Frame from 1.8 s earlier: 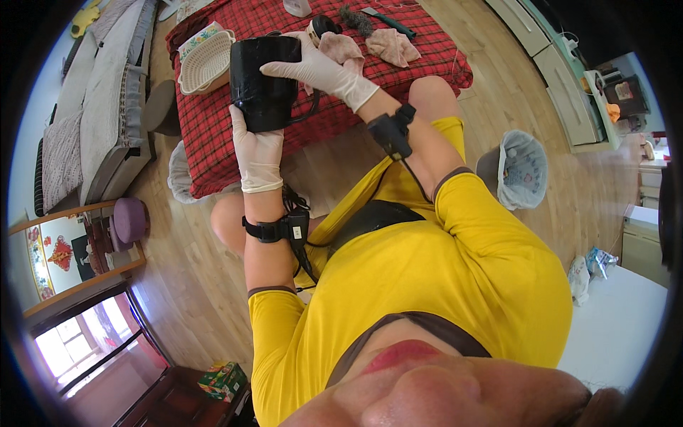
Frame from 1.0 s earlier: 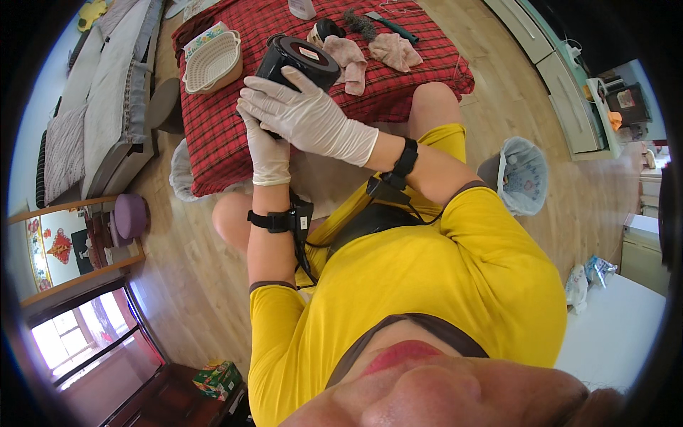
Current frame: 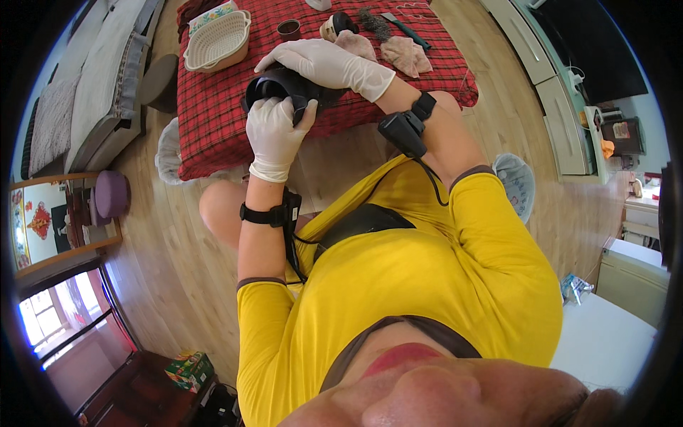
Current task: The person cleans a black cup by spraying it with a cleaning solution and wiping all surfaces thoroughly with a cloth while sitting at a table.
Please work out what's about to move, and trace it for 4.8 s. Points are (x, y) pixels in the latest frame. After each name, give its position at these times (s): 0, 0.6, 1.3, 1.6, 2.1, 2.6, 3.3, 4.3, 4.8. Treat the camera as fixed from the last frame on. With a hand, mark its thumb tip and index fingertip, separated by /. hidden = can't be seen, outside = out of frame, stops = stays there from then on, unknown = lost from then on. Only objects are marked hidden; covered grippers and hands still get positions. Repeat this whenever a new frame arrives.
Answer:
black jug-style cup with handle: (290, 90) (284, 97) (284, 94) (268, 91) (225, 74) (217, 78) (243, 97) (261, 75) (265, 86)
pink cleaning cloth: (356, 45) (356, 45) (356, 45) (356, 45) (356, 45) (356, 45) (356, 45) (342, 24) (282, 66)
left hand: (313, 101)/(293, 111) (319, 108)/(296, 120) (309, 109)/(289, 118) (254, 95)/(265, 97) (206, 99)/(214, 75) (208, 101)/(215, 79) (271, 107)/(258, 84) (210, 97)/(235, 79) (243, 94)/(260, 89)
right hand: (279, 64)/(266, 69) (285, 79)/(268, 77) (280, 75)/(263, 78) (272, 109)/(245, 90) (292, 110)/(274, 78) (356, 42)/(295, 34) (294, 34)/(246, 29) (337, 29)/(341, 19) (253, 53)/(250, 53)

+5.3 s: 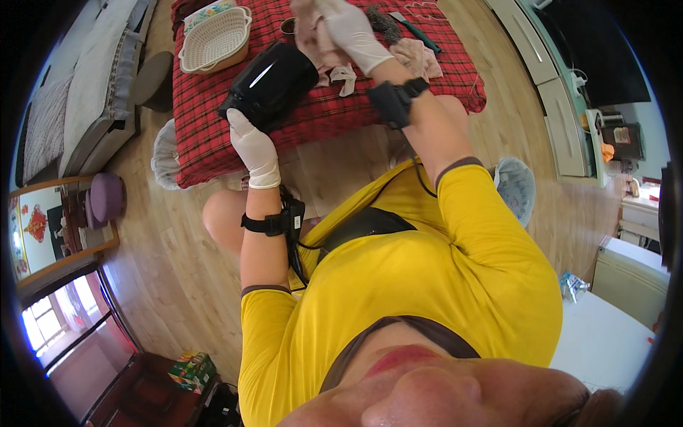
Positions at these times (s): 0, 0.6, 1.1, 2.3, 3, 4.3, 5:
black jug-style cup with handle: (271, 85) (262, 106) (282, 95) (232, 77) (269, 104) (236, 82) (245, 86)
pink cleaning cloth: (317, 38) (228, 90) (235, 96) (258, 77) (251, 72) (291, 78) (275, 82)
left hand: (228, 111)/(245, 97) (263, 97)/(248, 88) (298, 97)/(282, 89) (208, 109)/(226, 79) (211, 110)/(228, 96) (221, 106)/(231, 84) (217, 112)/(233, 88)
right hand: (314, 10)/(302, 3) (252, 75)/(240, 68) (243, 85)/(241, 80) (247, 111)/(241, 75) (240, 59)/(228, 56) (302, 60)/(279, 60) (287, 60)/(280, 87)

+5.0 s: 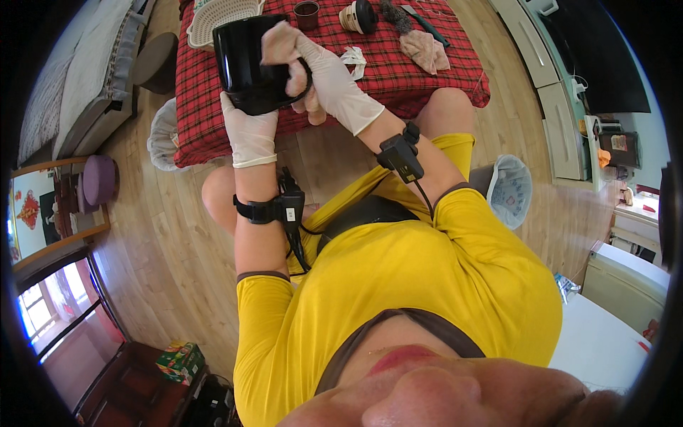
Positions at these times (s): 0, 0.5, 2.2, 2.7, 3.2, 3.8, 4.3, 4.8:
black jug-style cup with handle: (254, 64) (264, 52) (253, 46) (249, 43) (252, 41) (253, 50) (279, 86) (281, 69)
pink cleaning cloth: (290, 58) (292, 64) (265, 74) (294, 84) (275, 90) (325, 72) (247, 70) (259, 69)
left hand: (223, 89)/(242, 65) (232, 74)/(255, 53) (210, 89)/(239, 67) (209, 89)/(221, 58) (211, 81)/(235, 58) (225, 78)/(233, 60) (260, 90)/(261, 73) (236, 93)/(244, 80)
right hand: (304, 38)/(293, 65) (299, 39)/(284, 41) (284, 94)/(258, 79) (290, 80)/(279, 73) (274, 76)/(269, 71) (340, 46)/(326, 41) (262, 73)/(247, 62) (275, 109)/(271, 99)

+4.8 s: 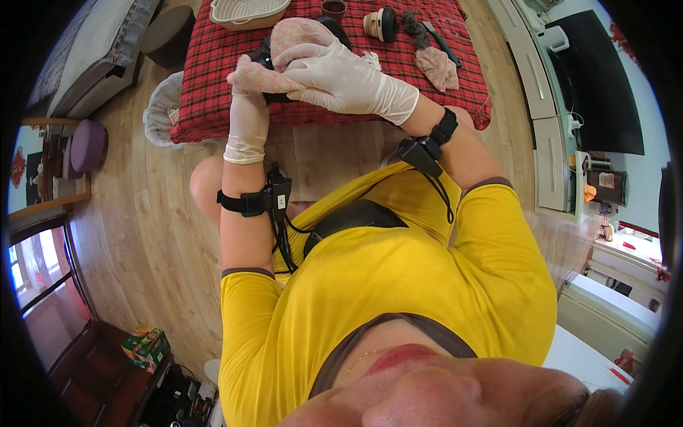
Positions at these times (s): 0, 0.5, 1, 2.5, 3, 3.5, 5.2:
black jug-style cup with handle: (297, 60) (321, 85) (307, 56) (280, 39) (269, 49) (293, 48) (302, 41)
pink cleaning cloth: (282, 53) (290, 49) (315, 109) (338, 82) (367, 83) (385, 86) (361, 117)
left hand: (247, 76)/(258, 64) (287, 70)/(299, 73) (238, 63)/(261, 54) (220, 58)/(248, 46) (260, 43)/(250, 37) (296, 43)/(278, 32) (317, 105)/(324, 94)
right hand: (291, 96)/(287, 87) (294, 43)/(287, 39) (327, 48)/(303, 54) (356, 58)/(336, 58) (400, 65)/(375, 58) (409, 74)/(393, 72) (381, 95)/(361, 91)

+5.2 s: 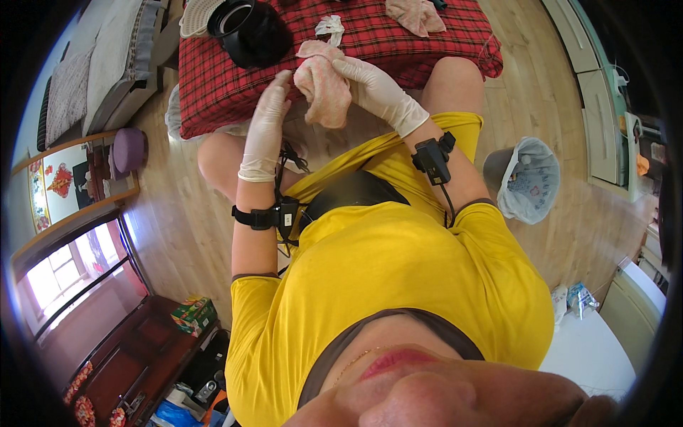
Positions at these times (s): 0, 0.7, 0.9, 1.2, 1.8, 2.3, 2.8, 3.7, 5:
black jug-style cup with handle: (252, 33) (252, 33) (253, 30) (255, 42) (257, 64) (256, 58) (249, 58) (267, 58) (267, 66)
pink cleaning cloth: (323, 85) (334, 84) (325, 87) (338, 67) (253, 38) (277, 6) (238, 68) (293, 18) (303, 22)
left hand: (276, 86)/(289, 71) (240, 60)/(220, 58) (257, 47)/(254, 52) (217, 50)/(238, 48) (219, 54)/(245, 62) (199, 71)/(224, 79) (206, 61)/(221, 73) (280, 84)/(267, 99) (308, 94)/(283, 109)
right hand: (337, 58)/(318, 60) (332, 61)/(317, 60) (335, 60)/(321, 59) (347, 52)/(336, 47) (273, 27)/(261, 19) (260, 27)/(263, 11) (249, 55)/(239, 50) (282, 17)/(273, 14) (308, 30)/(300, 31)

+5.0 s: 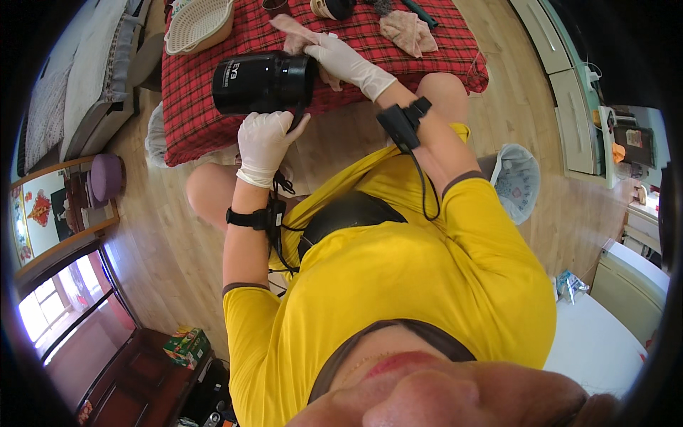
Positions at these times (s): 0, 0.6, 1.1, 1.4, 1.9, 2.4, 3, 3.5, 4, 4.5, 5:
black jug-style cup with handle: (264, 83) (254, 80) (262, 79) (261, 76) (246, 72) (242, 70) (251, 71) (244, 74) (219, 55) stops
pink cleaning cloth: (299, 37) (278, 71) (304, 48) (295, 28) (295, 63) (270, 22) (263, 32) (271, 22) (320, 54) (319, 56) (268, 39)
left hand: (304, 113)/(280, 129) (306, 113)/(285, 123) (301, 113)/(279, 129) (297, 111)/(274, 129) (270, 97)/(264, 110) (268, 96)/(263, 107) (281, 89)/(265, 109) (290, 90)/(273, 112) (236, 63)/(252, 64) (249, 67)/(244, 70) (215, 57)/(220, 45)
right hand: (304, 46)/(294, 47) (297, 84)/(285, 72) (305, 42)/(297, 40) (301, 23)/(291, 36) (287, 35)/(271, 48) (263, 19)/(255, 20) (271, 28)/(272, 30) (282, 23)/(280, 18) (322, 34)/(313, 26) (323, 27)/(313, 22) (266, 22)/(259, 22)

